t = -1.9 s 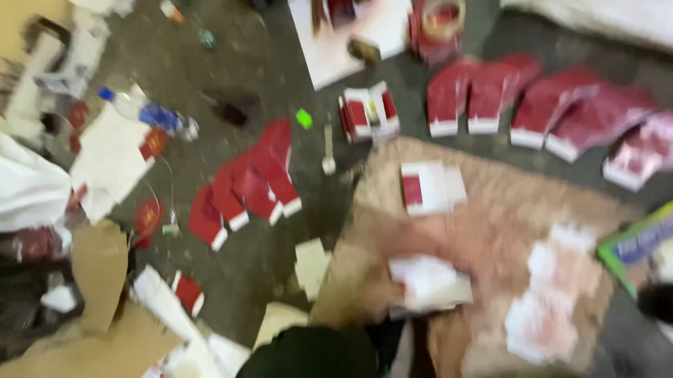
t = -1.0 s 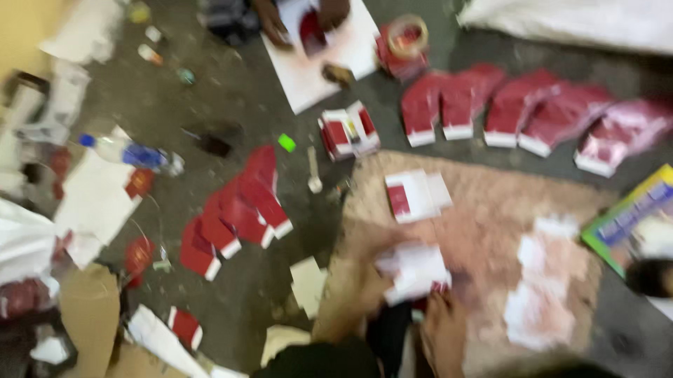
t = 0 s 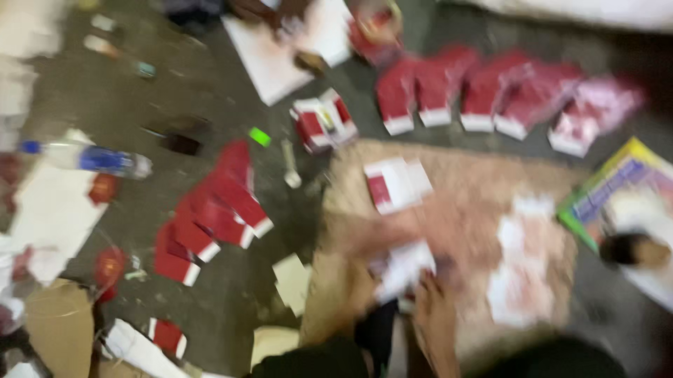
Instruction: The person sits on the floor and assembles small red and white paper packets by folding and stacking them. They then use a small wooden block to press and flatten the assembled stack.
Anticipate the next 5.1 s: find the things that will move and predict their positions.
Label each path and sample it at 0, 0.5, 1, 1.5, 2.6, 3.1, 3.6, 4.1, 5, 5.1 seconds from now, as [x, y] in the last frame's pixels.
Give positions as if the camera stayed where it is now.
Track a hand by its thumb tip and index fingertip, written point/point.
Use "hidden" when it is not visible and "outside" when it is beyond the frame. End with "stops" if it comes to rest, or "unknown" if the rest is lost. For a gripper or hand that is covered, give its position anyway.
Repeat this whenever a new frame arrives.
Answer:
bunch of unfolded red and white packet blanks: [402, 270] [391, 231] [409, 232] [399, 231] [402, 249] [402, 230] [409, 236] [400, 232] [399, 236] [393, 227]
left hand: [385, 249]/[379, 234] [383, 237]/[385, 227] [394, 244]/[391, 226] [397, 258]/[392, 245] [389, 255]/[380, 239] [394, 238]/[385, 223] [401, 231]/[395, 220] [388, 246]/[382, 233] [396, 239]/[390, 224] [387, 243]/[381, 234]
right hand: [411, 262]/[415, 252] [419, 252]/[422, 241] [423, 239]/[426, 233] [428, 238]/[428, 235] [431, 233]/[432, 222] [421, 222]/[422, 214] [418, 233]/[424, 224] [412, 239]/[419, 225] [416, 227]/[424, 215] [412, 251]/[419, 242]

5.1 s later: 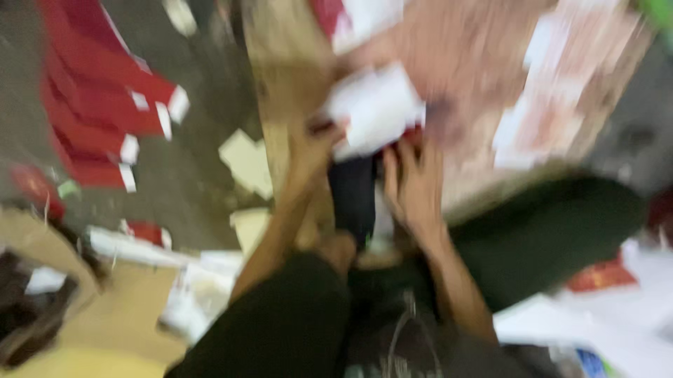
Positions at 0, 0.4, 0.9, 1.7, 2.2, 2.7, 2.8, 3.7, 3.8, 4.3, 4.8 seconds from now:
bunch of unfolded red and white packet blanks: [370, 109] [380, 126] [379, 119] [360, 101] [312, 80] [376, 129] [377, 108] [375, 112] [368, 127] [372, 130] [380, 123]
left hand: [363, 140]/[354, 121] [374, 127]/[360, 101] [364, 120]/[355, 108] [338, 123]/[331, 113] [335, 121]/[327, 120] [368, 131]/[357, 121] [352, 130]/[347, 117] [366, 120]/[341, 85] [352, 123]/[338, 103] [370, 117]/[347, 96] [364, 117]/[346, 100]
right hand: [400, 157]/[409, 141] [403, 123]/[412, 100] [401, 136]/[407, 116] [399, 162]/[409, 132] [386, 177]/[399, 150] [405, 146]/[408, 125] [404, 155]/[409, 137] [400, 136]/[409, 109] [392, 152]/[402, 131] [395, 144]/[402, 120] [399, 136]/[406, 115]

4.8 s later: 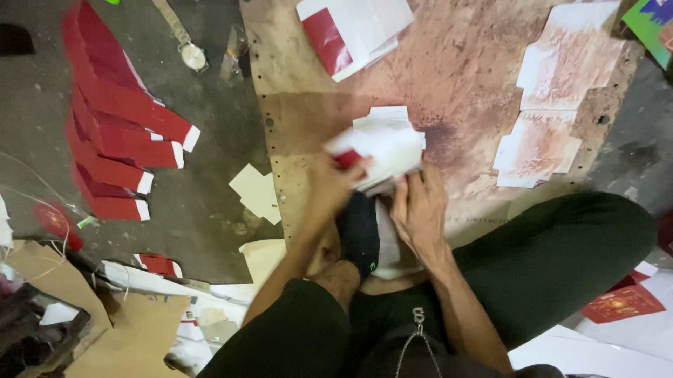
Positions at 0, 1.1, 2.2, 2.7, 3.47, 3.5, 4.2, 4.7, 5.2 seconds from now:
bunch of unfolded red and white packet blanks: [376, 153] [342, 126] hidden hidden hidden hidden hidden hidden hidden
bunch of unfolded red and white packet blanks: [353, 33] [353, 33] [353, 33] [336, 23] [347, 154] [349, 156] [363, 167] [375, 184] [377, 165]
left hand: [361, 148]/[345, 133] [334, 142]/[325, 137] [374, 170]/[372, 133] [334, 70]/[321, 49] [339, 173]/[337, 146] [342, 181]/[340, 155] [352, 183]/[349, 168] [349, 200]/[350, 190] [356, 189]/[350, 171]
right hand: [395, 166]/[401, 146] [397, 166]/[398, 155] [379, 130]/[391, 108] [368, 34]/[393, 16] [368, 151]/[374, 140] [371, 154]/[378, 142] [372, 177]/[405, 147] [406, 218]/[405, 199] [406, 196]/[405, 181]

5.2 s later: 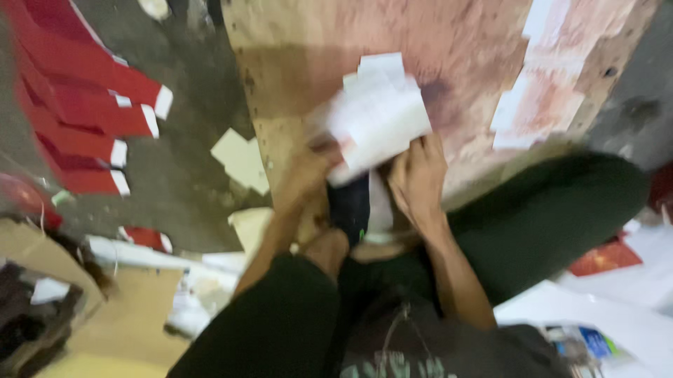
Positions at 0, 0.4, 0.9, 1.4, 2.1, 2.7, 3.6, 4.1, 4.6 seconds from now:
bunch of unfolded red and white packet blanks: [373, 126] [358, 107] [343, 116] [368, 122] [365, 115] [358, 130] [354, 134] [354, 134] [353, 124]
left hand: [352, 152]/[345, 133] [347, 153]/[338, 138] [333, 148]/[333, 135] [343, 150]/[331, 129] [335, 154]/[329, 130] [339, 137]/[336, 120] [350, 127]/[331, 103] [343, 124]/[323, 103] [338, 115]/[316, 90]
right hand: [404, 159]/[403, 142] [386, 160]/[393, 141] [384, 166]/[392, 146] [396, 157]/[398, 132] [390, 150]/[392, 133] [386, 148]/[391, 126] [385, 124]/[396, 91] [382, 131]/[393, 102] [376, 129]/[390, 95]

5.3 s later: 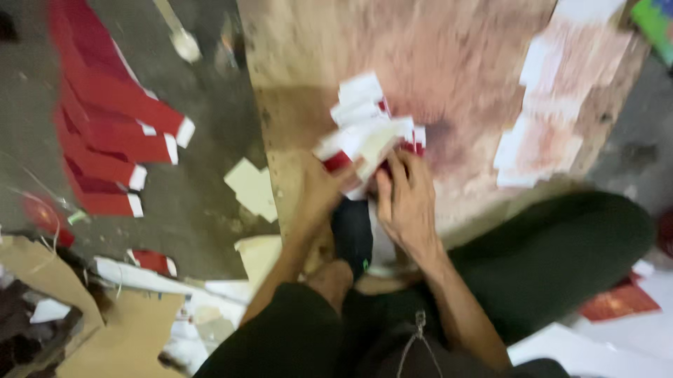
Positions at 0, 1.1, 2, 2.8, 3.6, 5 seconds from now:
bunch of unfolded red and white packet blanks: [360, 150] [353, 158] [333, 130] [354, 142] [316, 144] hidden
stack of folded red and white packets: [380, 114] [380, 114] [380, 114] [380, 114] [380, 114] [371, 131]
left hand: [355, 146]/[310, 121] [346, 148]/[325, 132] [343, 141]/[333, 138] [342, 145]/[333, 136] [337, 144]/[333, 134] [372, 185]/[366, 105]
right hand: [379, 160]/[388, 135] [373, 181]/[381, 152] [371, 193]/[382, 171] [383, 176]/[381, 158] [384, 164]/[387, 157] [402, 161]/[439, 139]

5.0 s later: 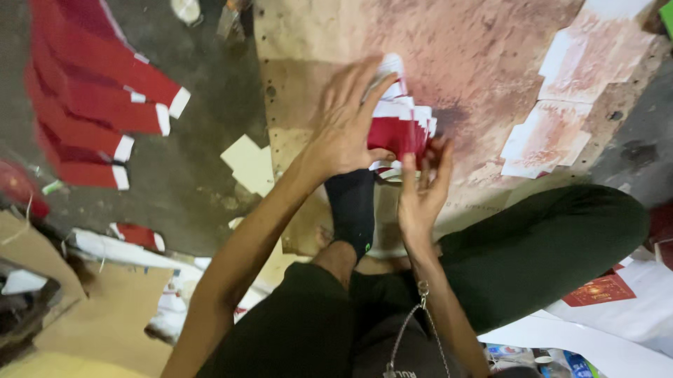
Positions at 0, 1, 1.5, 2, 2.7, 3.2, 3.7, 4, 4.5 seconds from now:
stack of folded red and white packets: [395, 124] [422, 158] [406, 139] [407, 151] [388, 160] [442, 143] [448, 154] [429, 154] [444, 267]
left hand: [381, 174]/[379, 90] [353, 143]/[348, 120] [378, 151]/[383, 149] [383, 149]/[386, 142] [393, 151]/[392, 146] [407, 176]/[418, 134] [424, 180]/[422, 113] [422, 183]/[426, 118] [425, 259]/[426, 249]
right hand: [413, 149]/[451, 127] [404, 184]/[437, 129] [657, 151]/outside outside [413, 149]/[424, 125] [506, 142]/[459, 122] [479, 197]/[468, 107] [415, 246]/[469, 155] [464, 263]/[461, 247]

